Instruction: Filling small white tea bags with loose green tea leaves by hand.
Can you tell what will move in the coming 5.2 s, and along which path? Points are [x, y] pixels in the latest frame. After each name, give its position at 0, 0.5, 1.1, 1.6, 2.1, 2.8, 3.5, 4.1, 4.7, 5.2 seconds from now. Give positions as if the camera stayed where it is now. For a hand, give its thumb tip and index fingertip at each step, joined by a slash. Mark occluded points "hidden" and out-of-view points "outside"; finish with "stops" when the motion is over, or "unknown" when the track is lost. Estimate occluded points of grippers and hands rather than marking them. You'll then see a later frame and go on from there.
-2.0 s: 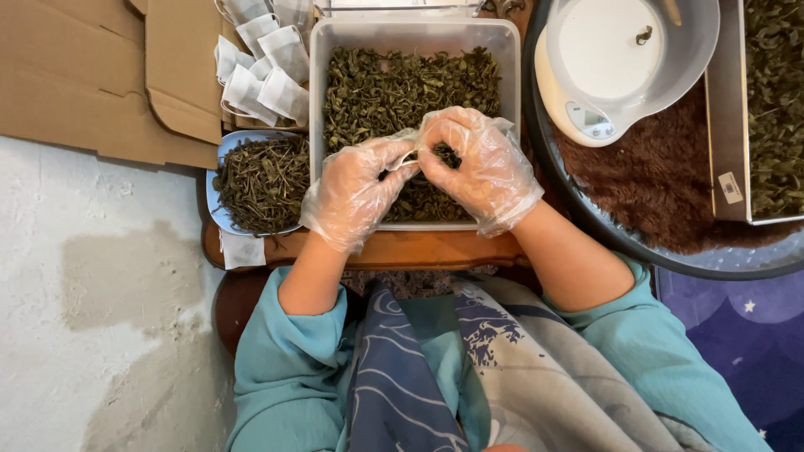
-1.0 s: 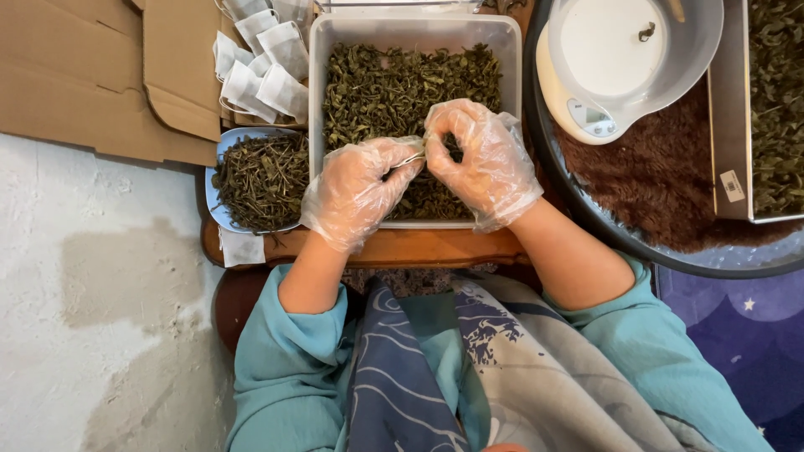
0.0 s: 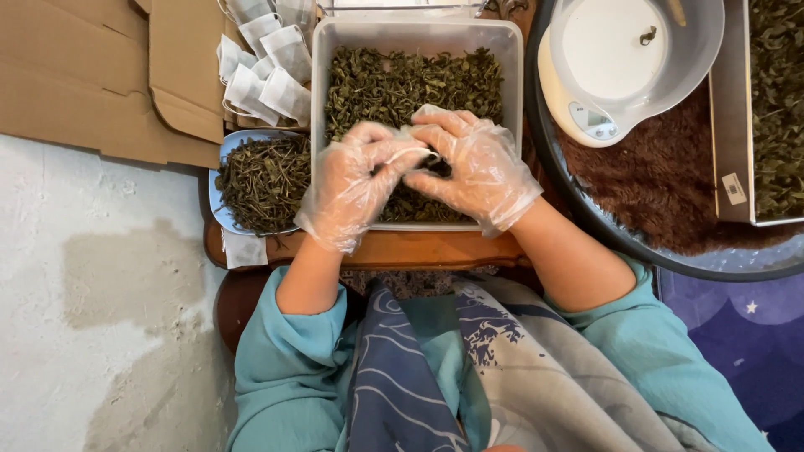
filled white tea bag: [410, 152] [285, 94] [286, 97] [282, 103] stops
white drawstring tea bag: hidden hidden hidden hidden hidden hidden hidden hidden [369, 3] [398, 134]
left hand: [416, 148]/[420, 142] [289, 95]/[285, 95] [280, 101]/[261, 77] [359, 119]/[351, 99] [377, 124]/[376, 106] [397, 142]/[389, 116] [374, 129]/[377, 111] [378, 17]/outside [349, 14]/[358, 35] [375, 119]/[374, 116]
right hand: [408, 177]/[414, 141] [411, 159]/[417, 155] [412, 169]/[418, 158] [427, 168]/[439, 129] [419, 173]/[431, 109] [428, 201]/[427, 139] [419, 160]/[423, 128] [419, 162]/[418, 124] [419, 158]/[418, 123] [423, 149]/[417, 120]

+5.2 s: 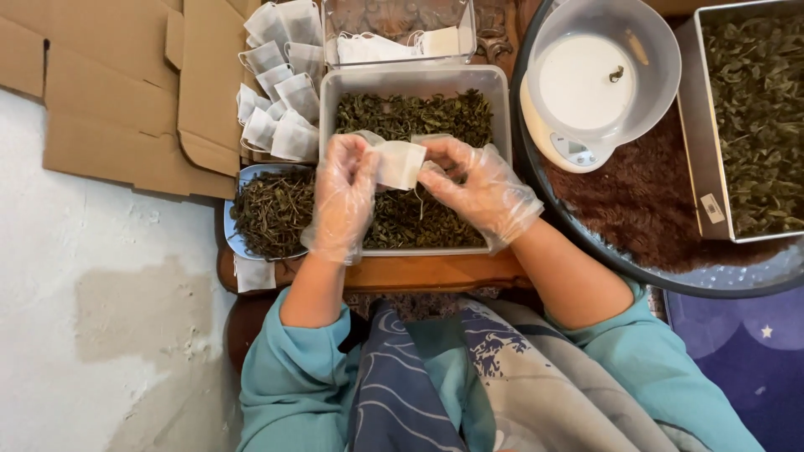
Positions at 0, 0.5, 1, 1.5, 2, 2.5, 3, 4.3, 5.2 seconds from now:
white drawstring tea bag: [397, 163] [416, 146] [421, 150] [420, 150] [419, 153] [416, 171] [415, 170] [419, 181] [405, 177]
left hand: [376, 150]/[375, 148] [427, 185]/[417, 164] [419, 178]/[420, 163] [417, 177]/[415, 166] [422, 176]/[417, 171] [418, 185]/[416, 185] [415, 186]/[413, 186] [417, 197]/[421, 178] [402, 186]/[409, 173]
right hand: [420, 176]/[414, 151] [431, 164]/[436, 162] [425, 163]/[422, 161] [422, 169]/[423, 168] [420, 170]/[422, 169] [425, 168]/[428, 169] [430, 172]/[423, 180] [411, 203]/[421, 193] [442, 171]/[432, 166]

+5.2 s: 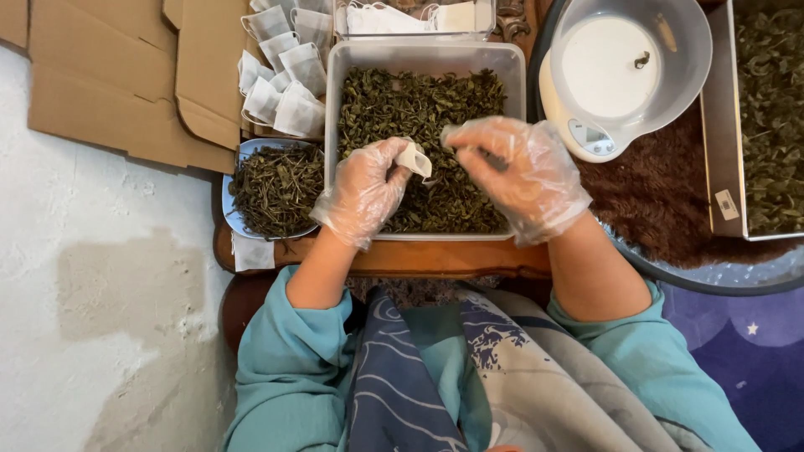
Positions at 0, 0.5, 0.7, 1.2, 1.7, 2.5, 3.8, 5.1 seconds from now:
right hand: [455, 153]/[444, 147] [436, 182]/[433, 162] [447, 179]/[440, 162] [456, 142]/[449, 136] [442, 149]/[436, 141] [433, 163]/[435, 154] [456, 158]/[457, 159] [452, 136]/[444, 146]

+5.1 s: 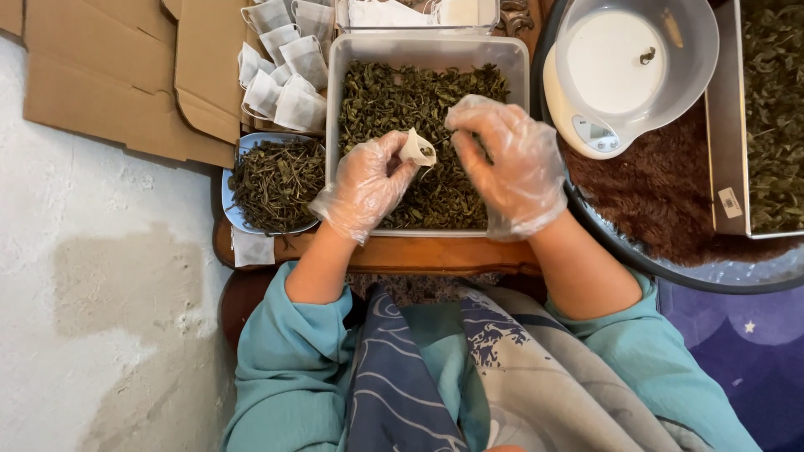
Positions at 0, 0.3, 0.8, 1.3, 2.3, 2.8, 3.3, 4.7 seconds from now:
white drawstring tea bag: [417, 148] [411, 143] [415, 144] [432, 145] [435, 147] [418, 157] stops
left hand: [419, 158]/[422, 151] [419, 156]/[421, 152] [423, 161]/[422, 148] [423, 149]/[423, 126] [436, 168]/[428, 129] [434, 167]/[437, 154] [424, 163]/[427, 148] [417, 162]/[425, 147]
right hand: [456, 131]/[448, 141] [436, 166]/[437, 150] [422, 163]/[427, 146] [446, 146]/[444, 144] [454, 150]/[443, 153] [460, 154]/[430, 162] [463, 137]/[461, 140] [436, 152]/[433, 138]

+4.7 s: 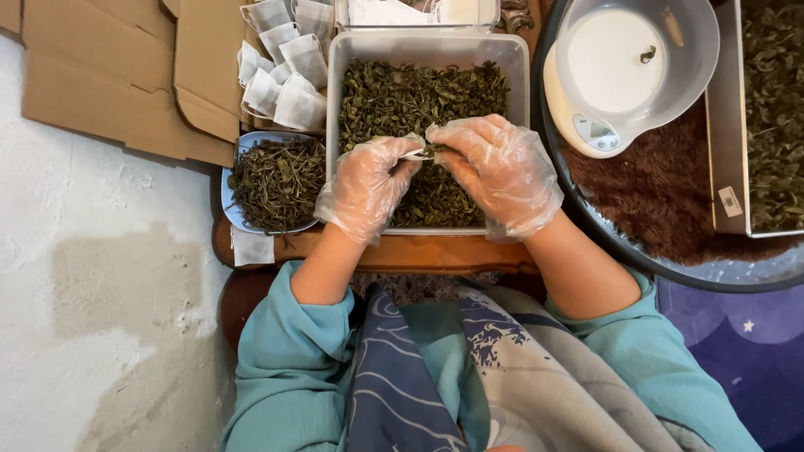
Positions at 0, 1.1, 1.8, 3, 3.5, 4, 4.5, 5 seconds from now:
white drawstring tea bag: [416, 154] [419, 153] [418, 153] [416, 158] [427, 145] [425, 148] [424, 143] [425, 141]
left hand: [416, 160]/[425, 145] [415, 160]/[424, 145] [424, 161]/[430, 147] [430, 159]/[429, 146] [424, 142]/[424, 133] [422, 146]/[422, 136] [425, 144]/[425, 136] [432, 148]/[426, 142]
right hand: [436, 150]/[433, 136] [439, 151]/[439, 138] [431, 153]/[434, 146] [427, 161]/[428, 157] [442, 142]/[437, 145] [432, 150]/[432, 138] [437, 151]/[431, 145] [436, 156]/[433, 154]

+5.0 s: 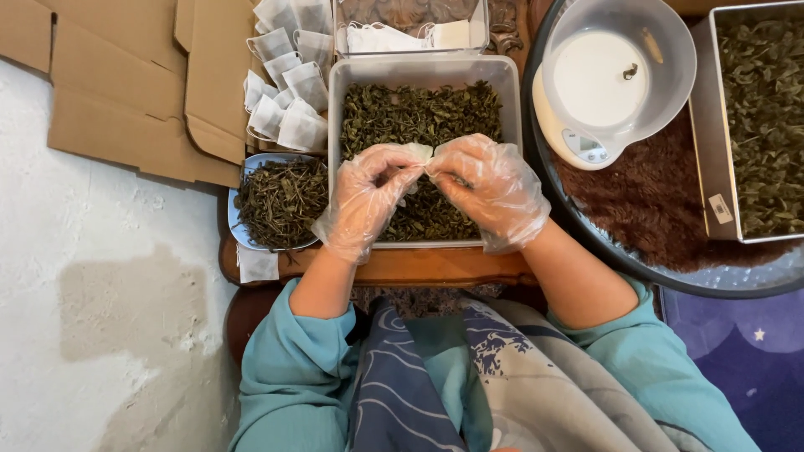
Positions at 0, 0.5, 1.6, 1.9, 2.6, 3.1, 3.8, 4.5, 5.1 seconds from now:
left hand: [428, 165]/[423, 160] [435, 166]/[426, 151] [432, 172]/[430, 164] [428, 175]/[426, 162] [433, 180]/[431, 162] [432, 169]/[421, 139] [432, 167]/[428, 163] [438, 187]/[435, 153] [431, 178]/[427, 159]
right hand: [433, 173]/[430, 171] [437, 172]/[435, 174] [437, 161]/[439, 156] [453, 154]/[440, 155] [433, 170]/[439, 166] [435, 169]/[441, 164] [433, 180]/[430, 179] [430, 182]/[438, 180] [436, 167]/[433, 165]

